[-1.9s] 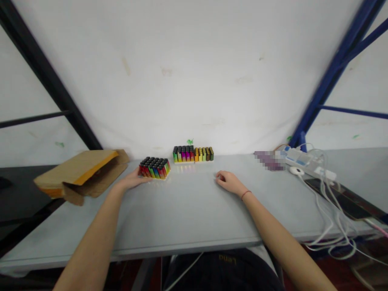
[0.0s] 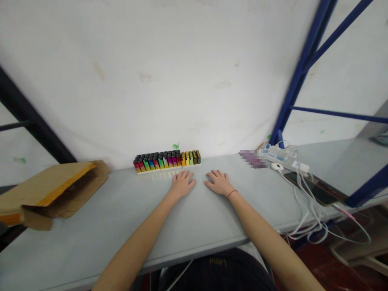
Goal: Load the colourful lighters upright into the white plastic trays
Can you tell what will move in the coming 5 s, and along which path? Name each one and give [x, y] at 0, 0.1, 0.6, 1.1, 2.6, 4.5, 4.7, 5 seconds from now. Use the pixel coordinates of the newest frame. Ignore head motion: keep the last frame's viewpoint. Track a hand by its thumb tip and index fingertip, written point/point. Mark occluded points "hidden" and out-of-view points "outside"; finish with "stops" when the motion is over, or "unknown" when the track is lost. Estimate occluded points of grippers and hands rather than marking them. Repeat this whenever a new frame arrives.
white tray of rainbow lighters: [147, 162] [147, 162] [147, 162] [147, 162] [146, 163] hidden [159, 182] [192, 180]
left hand: [193, 180]/[192, 174] [195, 181]/[194, 174] [192, 183]/[192, 176] [192, 183]/[192, 176] [145, 175]/[140, 170] unknown
right hand: [205, 182]/[206, 176] [205, 182]/[206, 176] [206, 183]/[207, 176] [206, 183]/[207, 176] [206, 183]/[207, 176] [207, 184]/[208, 177] [202, 193]/[206, 177] [207, 198]/[206, 171]

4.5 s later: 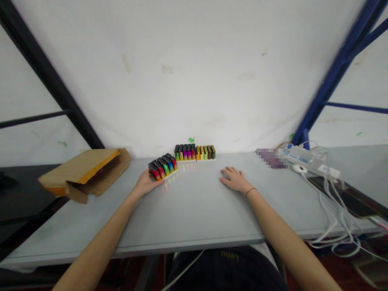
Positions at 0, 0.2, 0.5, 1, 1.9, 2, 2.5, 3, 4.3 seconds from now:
white tray of rainbow lighters: hidden [174, 173] [206, 174] [239, 171] [246, 174] [246, 175] [249, 174] stops
yellow lighter: hidden hidden hidden hidden hidden hidden [227, 164] [229, 164] [219, 155]
right hand: [221, 179]/[221, 172] [216, 188]/[219, 172] [220, 193]/[220, 167] [242, 186]/[237, 168] [251, 189]/[243, 171] [251, 190]/[242, 170] [254, 190]/[246, 172] stops

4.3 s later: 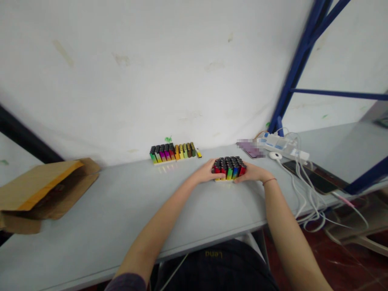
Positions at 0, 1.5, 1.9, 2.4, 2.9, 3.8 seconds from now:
magenta and yellow lighter: hidden [211, 165] [210, 162] [213, 160] [211, 159] [201, 150]
left hand: [227, 177]/[225, 161] [219, 170]/[218, 167] [214, 164]/[214, 165] [213, 160]/[210, 155] [208, 166]/[213, 163] [205, 159]/[207, 156]

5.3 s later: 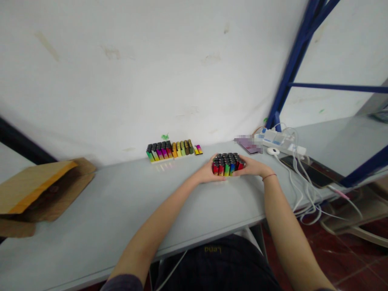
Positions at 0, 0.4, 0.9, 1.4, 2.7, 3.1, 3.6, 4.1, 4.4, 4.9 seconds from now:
white tray of rainbow lighters: [228, 165] [225, 168] [211, 169] [211, 169] [196, 172] stops
bunch of red and green lighters: [240, 163] [238, 161] [223, 161] [222, 162] [206, 152] [205, 151] stops
left hand: [225, 182]/[220, 154] [222, 181]/[221, 162] [209, 182]/[208, 165] [209, 182]/[209, 166] [195, 184]/[193, 167] stops
right hand: [233, 175]/[228, 160] [234, 171]/[228, 161] [221, 170]/[219, 161] [221, 168]/[218, 163] [209, 151]/[208, 151] [217, 149]/[214, 146] [223, 149]/[225, 146] [212, 151]/[214, 151] [205, 150]/[207, 147] [204, 155]/[208, 147]

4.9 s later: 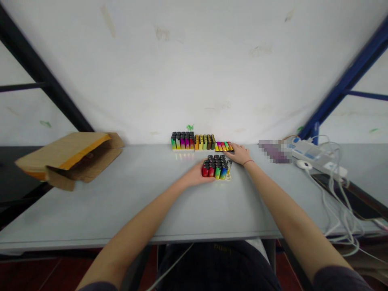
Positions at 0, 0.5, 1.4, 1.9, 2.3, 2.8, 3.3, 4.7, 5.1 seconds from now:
bunch of blue and green lighters: hidden hidden hidden hidden [223, 166] [226, 165] [228, 162] [224, 150] [224, 157]
right hand: [225, 152]/[229, 145] [236, 156]/[236, 153] [242, 163]/[242, 163] [240, 149]/[238, 144] [215, 179]/[217, 156] [221, 172]/[219, 160] [221, 166]/[223, 157] [218, 150]/[221, 150] [226, 155]/[229, 149]

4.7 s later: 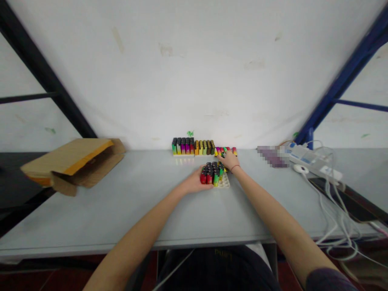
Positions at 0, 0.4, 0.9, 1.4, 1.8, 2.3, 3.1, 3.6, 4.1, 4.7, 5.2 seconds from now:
red and yellow lighter: [235, 151] [235, 151] [235, 151] [235, 151] [235, 151] [235, 151] [236, 162] [235, 163] hidden hidden [234, 162]
right hand: [217, 156]/[220, 155] [225, 160]/[228, 154] [224, 169]/[223, 164] [224, 169]/[224, 166] [220, 164]/[216, 160] [218, 167]/[216, 160] [238, 168]/[233, 169] [228, 168]/[228, 164] [220, 167]/[222, 157] [220, 166]/[215, 163] [217, 180]/[218, 175]

